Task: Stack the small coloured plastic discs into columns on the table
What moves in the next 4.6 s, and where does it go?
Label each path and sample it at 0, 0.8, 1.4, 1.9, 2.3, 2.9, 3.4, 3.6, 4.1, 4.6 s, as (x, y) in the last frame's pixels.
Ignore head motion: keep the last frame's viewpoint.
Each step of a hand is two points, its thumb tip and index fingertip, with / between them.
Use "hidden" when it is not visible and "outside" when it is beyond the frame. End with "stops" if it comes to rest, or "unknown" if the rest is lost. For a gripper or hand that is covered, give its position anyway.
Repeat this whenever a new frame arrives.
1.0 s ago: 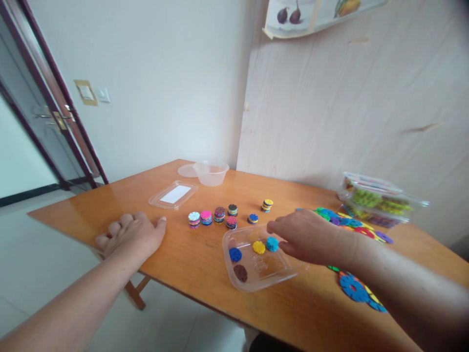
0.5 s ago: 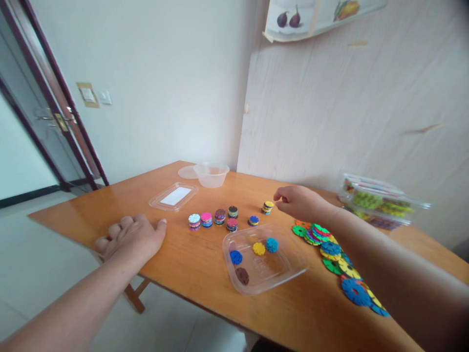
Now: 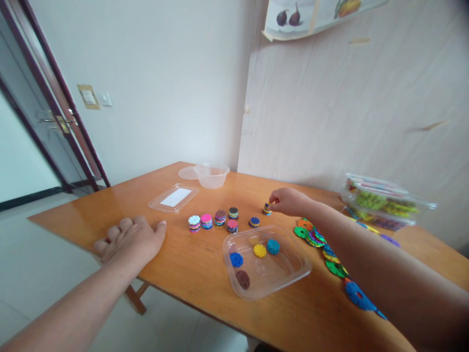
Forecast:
yellow plastic disc: (269, 204) (269, 204) (261, 242) (260, 249) stops
blue plastic disc: hidden hidden (269, 205) (269, 205) (269, 205) (269, 205) (268, 204) (269, 204) (269, 210) (251, 243)
right hand: (270, 207)/(271, 204) (270, 207)/(273, 207) (270, 247)/(260, 243) (271, 254)/(264, 252) (270, 252)/(267, 256) (276, 225)/(269, 227) (268, 207)/(272, 205) (268, 207)/(272, 207) (274, 217)/(268, 212) (260, 248)/(256, 249)

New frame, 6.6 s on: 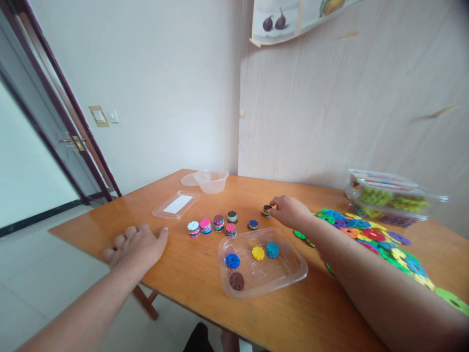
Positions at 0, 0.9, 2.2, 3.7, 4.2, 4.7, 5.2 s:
black plastic disc: (267, 207) (267, 207) (241, 255) (241, 252) stops
right hand: (269, 209)/(271, 206) (267, 211)/(269, 209) (258, 251)/(257, 256) (256, 253)/(240, 254) (254, 255)/(252, 261) (258, 247)/(259, 252) (256, 250)/(252, 253)

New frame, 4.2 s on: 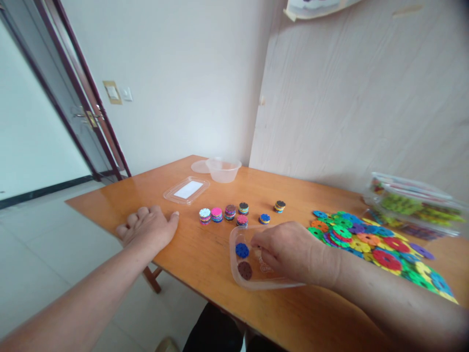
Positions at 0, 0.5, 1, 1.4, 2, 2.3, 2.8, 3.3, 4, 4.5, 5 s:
black plastic disc: (243, 205) (243, 205) (243, 205) (243, 205) (243, 205) (243, 205) (243, 205) (243, 205) (243, 205) (245, 202) (258, 238)
right hand: (267, 249)/(262, 254) (271, 242)/(270, 246) (269, 245)/(262, 247) (272, 239)/(268, 245) (270, 241)/(268, 248) (270, 246)/(265, 252) (272, 251)/(266, 260) (276, 215)/(267, 216) (251, 208)/(245, 201) (249, 207)/(245, 203) (265, 245)/(256, 240)

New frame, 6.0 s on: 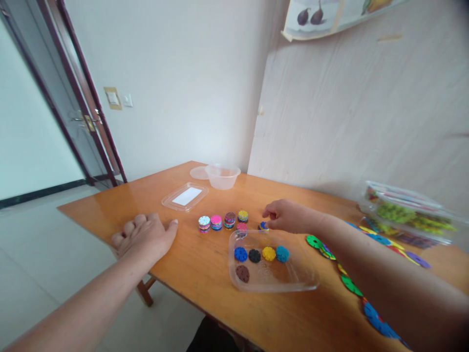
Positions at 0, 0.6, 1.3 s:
blue plastic disc: (263, 225) (263, 223) (242, 254)
right hand: (269, 225)/(265, 219) (269, 225)/(265, 224) (251, 260)/(242, 255)

